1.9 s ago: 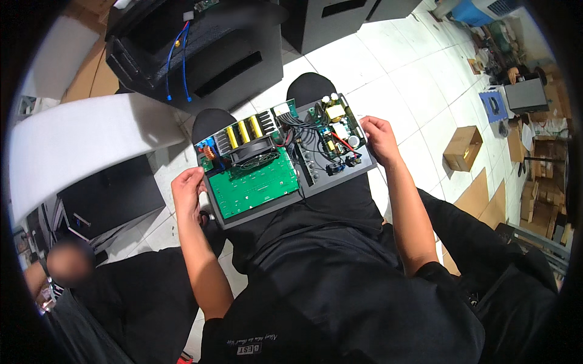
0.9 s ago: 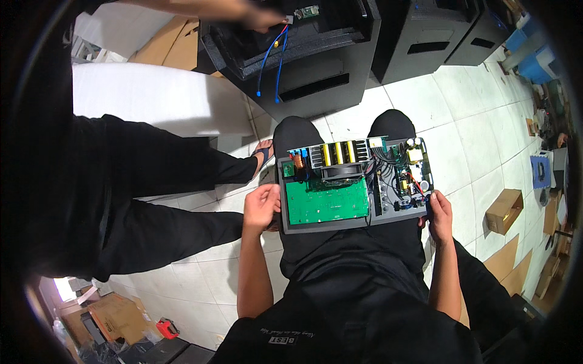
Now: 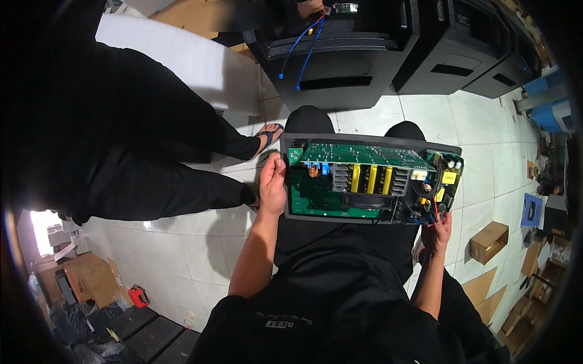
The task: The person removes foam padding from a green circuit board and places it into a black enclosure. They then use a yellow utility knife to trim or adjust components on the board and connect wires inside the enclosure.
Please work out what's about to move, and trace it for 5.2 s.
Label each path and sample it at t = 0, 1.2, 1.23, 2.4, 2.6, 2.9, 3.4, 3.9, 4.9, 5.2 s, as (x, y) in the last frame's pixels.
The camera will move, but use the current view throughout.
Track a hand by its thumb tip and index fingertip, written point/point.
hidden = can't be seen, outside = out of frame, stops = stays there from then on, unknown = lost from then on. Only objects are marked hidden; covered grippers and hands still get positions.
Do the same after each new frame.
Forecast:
left hand: (278, 158)/(289, 165) (269, 158)/(275, 165) (268, 157)/(275, 165) (380, 151)/(366, 138) (382, 154)/(367, 150) (380, 147)/(364, 146) (378, 147)/(360, 149) (377, 148)/(354, 151) stops
right hand: (436, 217)/(440, 198) (457, 180)/(453, 164) (463, 177)/(456, 160) (459, 153)/(455, 163) (455, 151)/(454, 146) (395, 149)/(398, 135) (387, 151)/(394, 141) (387, 152)/(395, 142) (389, 154)/(396, 143) (389, 153)/(397, 147)

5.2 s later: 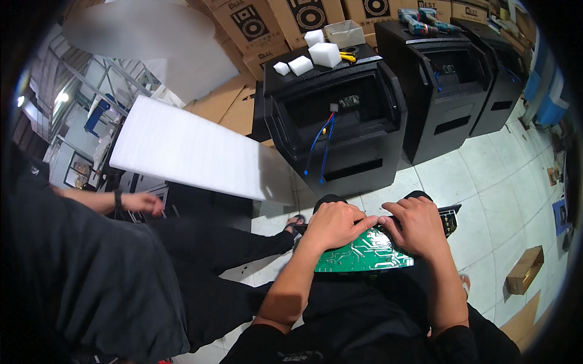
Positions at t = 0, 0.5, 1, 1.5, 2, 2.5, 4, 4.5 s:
left hand: (377, 220)/(360, 225) (373, 220)/(366, 203) (370, 217)/(328, 163) (371, 217)/(333, 162) (370, 256)/(377, 203) (366, 273)/(387, 206) (348, 221)/(340, 200) (327, 222)/(329, 216)
right hand: (385, 220)/(392, 214) (383, 220)/(399, 222) (382, 222)/(399, 223) (382, 222)/(399, 223) (417, 219)/(421, 212) (466, 221)/(450, 214) (442, 233)/(437, 248) (442, 229)/(437, 222)

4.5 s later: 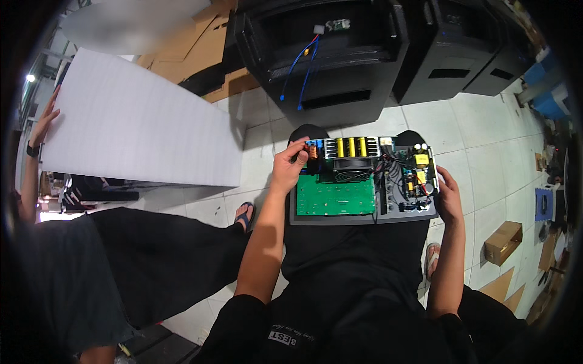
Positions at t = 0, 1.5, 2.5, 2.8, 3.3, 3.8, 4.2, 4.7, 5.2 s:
amplifier panel with green circuit boards: (364, 180) (384, 168) (395, 161) (390, 164) (386, 168) (386, 173) (388, 174) (387, 181) (371, 218)
left hand: (307, 152)/(309, 146) (360, 206)/(361, 155) (370, 199)/(381, 141) (369, 197)/(380, 139) (359, 195)/(363, 127) (356, 207)/(364, 129) (359, 206)/(357, 116) (359, 220)/(364, 138) (347, 248)/(384, 226)
right hand: (436, 175)/(430, 166) (447, 177)/(444, 169) (457, 168)/(449, 160) (454, 167)/(444, 159) (454, 174)/(446, 167) (453, 178)/(445, 172) (454, 178)/(446, 172) (453, 186)/(447, 179) (450, 210)/(447, 204)

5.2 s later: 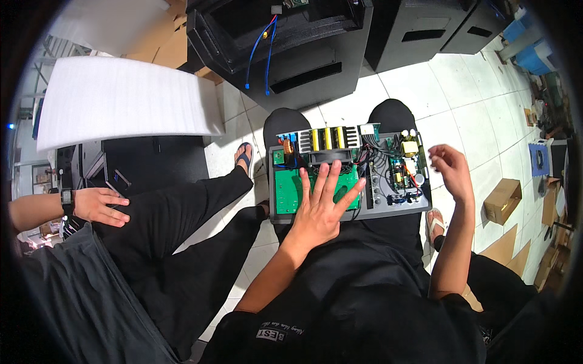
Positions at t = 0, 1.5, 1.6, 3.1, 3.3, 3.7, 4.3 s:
amplifier panel with green circuit boards: (350, 175) (349, 172) (349, 171) (332, 176) (329, 180) (340, 169) (337, 159)
left hand: (331, 210)/(363, 180) (353, 206)/(362, 182) (353, 205)/(362, 182) (346, 219)/(360, 193) (348, 222)/(359, 199) (349, 220)/(368, 188) (349, 217)/(360, 198)
right hand: (435, 157)/(431, 152) (275, 212)/(290, 175) (277, 208)/(291, 174) (372, 158)/(374, 145) (365, 161)/(369, 148) (433, 133)/(431, 120) (409, 118)/(405, 117)

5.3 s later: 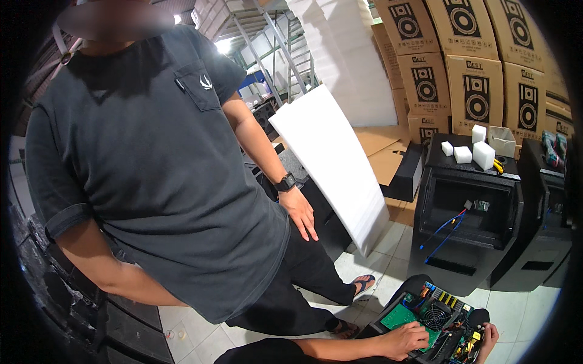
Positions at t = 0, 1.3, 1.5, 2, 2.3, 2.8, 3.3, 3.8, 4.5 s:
amplifier panel with green circuit boards: (428, 322) (431, 324) (435, 327) (445, 321) (444, 316) (448, 312) (457, 313) (454, 321) (451, 316)
left hand: (409, 350)/(422, 346) (408, 355)/(416, 349) (410, 349)/(419, 343) (421, 336)/(435, 331) (434, 296)/(450, 287) (447, 295)/(470, 286) (444, 302)/(460, 293) (439, 310)/(459, 297) (435, 308)/(458, 296)
right hand: (489, 324)/(484, 326) (496, 325)/(490, 328) (495, 332)/(496, 327) (488, 350)/(488, 346) (490, 348)/(489, 345) (497, 340)/(496, 338) (499, 337)/(497, 337) (497, 346)/(496, 345) (496, 345)/(494, 344)

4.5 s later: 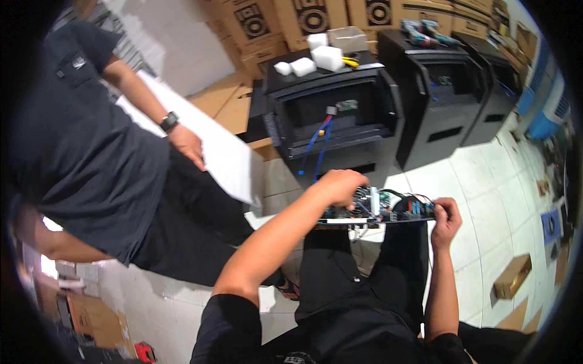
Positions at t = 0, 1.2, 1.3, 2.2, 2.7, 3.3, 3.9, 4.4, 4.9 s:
blue wire harness: (318, 144) (316, 144) (318, 143) (325, 122) (330, 127) (321, 120) (318, 128) (324, 128) (324, 131)
left hand: (348, 208)/(364, 187) (316, 181)/(303, 173) (318, 176)/(312, 169) (306, 116)/(305, 111) (323, 142)/(331, 135) (305, 132)/(315, 122) (304, 139)/(302, 132) (316, 134)/(312, 129) (308, 139)/(308, 136)
right hand: (439, 208)/(436, 208) (437, 211)/(435, 209) (436, 211)/(435, 209) (437, 221)/(436, 219) (436, 219)/(436, 218) (434, 222)/(435, 221) (434, 216)/(434, 216) (444, 220)/(443, 219) (441, 220)/(441, 221)

